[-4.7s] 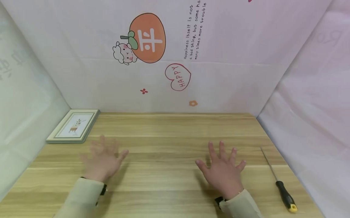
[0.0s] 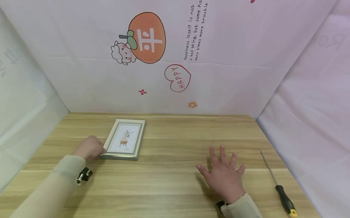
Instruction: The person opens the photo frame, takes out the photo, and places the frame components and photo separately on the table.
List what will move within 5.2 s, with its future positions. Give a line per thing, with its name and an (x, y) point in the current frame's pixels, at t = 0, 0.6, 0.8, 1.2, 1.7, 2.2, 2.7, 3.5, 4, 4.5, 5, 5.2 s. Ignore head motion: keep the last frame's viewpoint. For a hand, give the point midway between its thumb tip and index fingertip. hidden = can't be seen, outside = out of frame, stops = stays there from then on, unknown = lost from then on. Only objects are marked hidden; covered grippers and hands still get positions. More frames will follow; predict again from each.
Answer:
white photo frame: (125, 139) (137, 142) (141, 143) (151, 146) (160, 147) (164, 147) (168, 146) (171, 146) stops
left hand: (104, 152) (120, 155) (124, 156) (134, 159) (145, 161) (150, 161) (154, 160) (158, 158) (158, 144) stops

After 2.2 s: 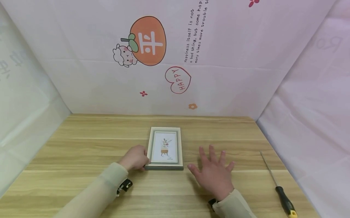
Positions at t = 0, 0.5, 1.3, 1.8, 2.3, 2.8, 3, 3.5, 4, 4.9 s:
white photo frame: (165, 148) (169, 147) (171, 147) (172, 147) (172, 147) (172, 147) (172, 147) (172, 147) (172, 147) (175, 145)
left hand: (150, 162) (155, 161) (158, 159) (159, 145) (160, 146) (159, 146) (158, 146) (158, 146) (159, 146) (163, 146)
right hand: (198, 155) (191, 155) (189, 158) (192, 147) (193, 152) (191, 151) (191, 151) (191, 151) (192, 150) (193, 140)

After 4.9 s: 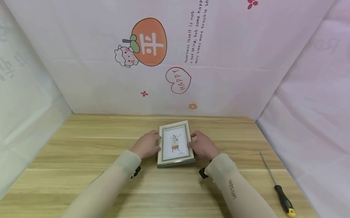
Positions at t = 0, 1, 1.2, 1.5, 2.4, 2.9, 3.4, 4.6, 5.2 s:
white photo frame: (176, 144) (174, 141) (173, 141) (171, 140) (167, 140) (165, 141) stops
left hand: (163, 145) (164, 151) (164, 150) (163, 151) (163, 150) (164, 154) (164, 155) (168, 125) (167, 125)
right hand: (193, 140) (186, 131) (183, 130) (181, 127) (174, 125) (167, 127) (166, 126) (167, 127) (180, 132)

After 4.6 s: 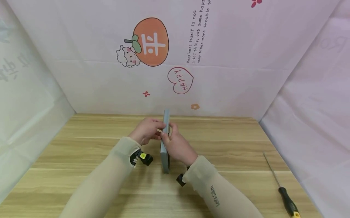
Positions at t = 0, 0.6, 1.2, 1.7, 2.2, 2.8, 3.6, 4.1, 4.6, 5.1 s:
white photo frame: (165, 142) (165, 142) (164, 142) (161, 142) (161, 142) (163, 141) (169, 141) (170, 146) (171, 149) (171, 151)
left hand: (169, 126) (169, 125) (168, 125) (161, 125) (159, 127) (156, 126) (156, 131) (159, 143) (160, 148) (159, 148)
right hand: (169, 127) (182, 133) (181, 137) (182, 139) (182, 141) (182, 140) (190, 138) (190, 142) stops

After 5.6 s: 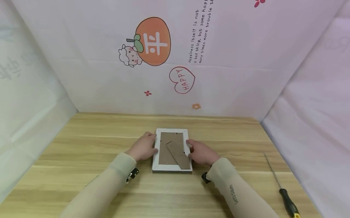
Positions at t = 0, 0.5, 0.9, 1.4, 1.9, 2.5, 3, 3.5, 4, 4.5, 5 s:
black and yellow screwdriver: (283, 192) (283, 192) (283, 192) (278, 186) (273, 181) (250, 156) (249, 155) (249, 147) (249, 141) (239, 142) (221, 140)
left hand: (160, 143) (159, 150) stops
right hand: (191, 148) (192, 151) (225, 164) unknown

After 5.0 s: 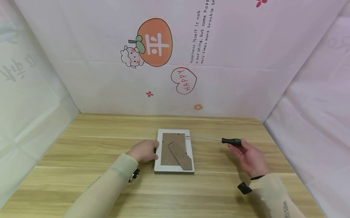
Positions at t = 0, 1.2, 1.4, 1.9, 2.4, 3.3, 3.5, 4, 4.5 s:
black and yellow screwdriver: (223, 140) (198, 134) (197, 134) (198, 136) (198, 136) (190, 128) (196, 131) (193, 129) (187, 125)
right hand: (242, 139) (215, 130) (214, 129) (214, 131) (214, 131) (202, 118) (209, 120) (207, 120) (197, 113)

